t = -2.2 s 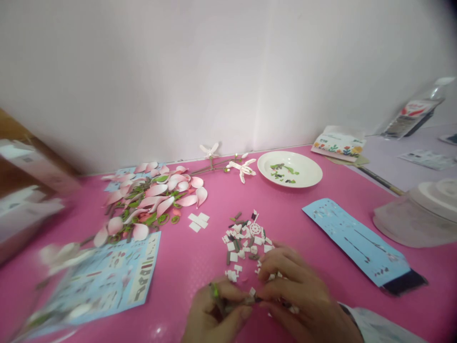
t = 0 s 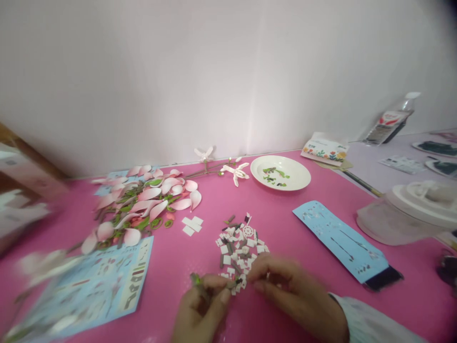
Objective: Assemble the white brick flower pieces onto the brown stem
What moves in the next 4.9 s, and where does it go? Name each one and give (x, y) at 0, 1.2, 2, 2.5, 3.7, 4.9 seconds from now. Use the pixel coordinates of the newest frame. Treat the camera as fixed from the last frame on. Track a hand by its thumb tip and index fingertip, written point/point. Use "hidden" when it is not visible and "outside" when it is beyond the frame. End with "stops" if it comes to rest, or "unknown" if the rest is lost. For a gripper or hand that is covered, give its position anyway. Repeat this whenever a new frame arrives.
brown brick stem with green tip: (208, 292) (213, 298) (215, 305) (218, 305) (223, 308) (231, 284)
small black connector pin: (239, 281) (240, 282) (242, 291) (243, 296) hidden hidden
short brown stem segment: hidden (249, 273) (251, 289) (252, 296) (245, 304) (257, 274)
left hand: (229, 287)/(230, 287) (238, 293)/(232, 293) (235, 301)/(234, 297) (236, 305)/(238, 301) (238, 309)/(238, 312) (226, 287)/(239, 293)
right hand: (254, 278)/(249, 283) (255, 268)/(256, 280) (253, 282)/(248, 292) (253, 296)/(250, 297) (243, 304)/(246, 309) (257, 277)/(255, 271)

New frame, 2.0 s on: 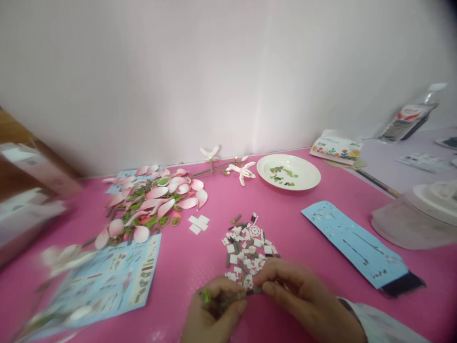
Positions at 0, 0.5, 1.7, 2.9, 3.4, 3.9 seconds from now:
brown brick stem with green tip: (223, 304) (225, 304) (230, 308) (239, 284) (250, 298) (253, 306)
short brown stem segment: (258, 290) (260, 297) (253, 304) (265, 275) (280, 289) (284, 293)
left hand: (242, 301)/(241, 297) (244, 305)/(245, 301) (245, 309)/(246, 313) (233, 286)/(246, 293) (245, 310)/(255, 290) (254, 324)/(262, 309)
right hand: (261, 283)/(256, 292) (261, 297)/(257, 298) (251, 304)/(253, 310) (265, 278)/(263, 272) (256, 302)/(254, 295) (255, 314)/(251, 306)

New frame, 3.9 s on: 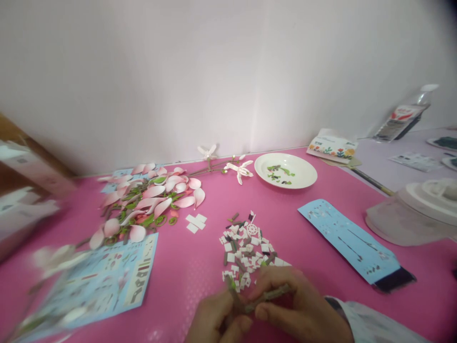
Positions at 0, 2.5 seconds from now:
brown brick stem with green tip: (250, 304) (230, 331)
right hand: (252, 312)/(248, 304) outside

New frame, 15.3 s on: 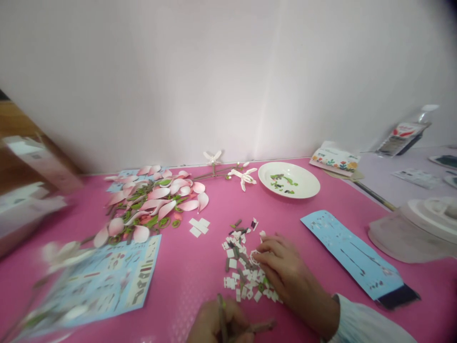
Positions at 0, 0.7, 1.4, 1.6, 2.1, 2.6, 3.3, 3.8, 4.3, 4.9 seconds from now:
brown brick stem with green tip: hidden (225, 300) (217, 299) (221, 301) (226, 305) (229, 306) (212, 288) (215, 290) (218, 290) (219, 293)
white octagonal wheel piece: (255, 257) (261, 260) (254, 296) (253, 307) (251, 312) (257, 317) stops
short brown stem segment: hidden (253, 287) (232, 274) (238, 274) (245, 283) (248, 287) (229, 264) (232, 272) (235, 273) (236, 278)
right hand: (264, 260)/(253, 262) (264, 266)/(260, 263) (262, 310)/(263, 310) (263, 320)/(261, 320) (263, 331)/(259, 326) (265, 308)/(266, 318) (263, 280)/(264, 295) (273, 258)/(262, 249) (272, 261)/(257, 254) (268, 261)/(256, 256)

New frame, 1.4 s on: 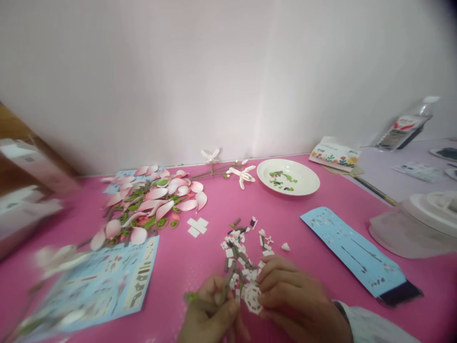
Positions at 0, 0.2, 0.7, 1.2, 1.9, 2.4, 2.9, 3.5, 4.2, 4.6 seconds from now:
brown brick stem with green tip: (216, 301) (220, 303) (224, 308) (228, 308) (210, 290) (213, 292) (216, 292) (217, 295) stops
white octagonal wheel piece: (252, 297) (252, 309) (250, 314) (256, 319) stops
short brown stem segment: (231, 274) (237, 275) (244, 284) (247, 288) (227, 265) (230, 273) (233, 273) (234, 279) (239, 279) (240, 279)
left hand: (237, 296)/(231, 301) (238, 300)/(232, 306) (244, 308)/(229, 319) (244, 307)/(239, 324) (221, 276)/(230, 264) (226, 282)/(234, 269) (226, 283)/(236, 272) (229, 284)/(239, 275) (232, 286)/(239, 279) (233, 286)/(240, 279)
right hand: (261, 312)/(261, 313) (261, 324)/(260, 322) (262, 334)/(258, 329) (264, 309)/(265, 320) (262, 281)/(263, 295) (272, 257)/(261, 248) (272, 260)/(256, 253) (268, 260)/(255, 255) (260, 257)/(254, 259) (260, 257)/(253, 259)

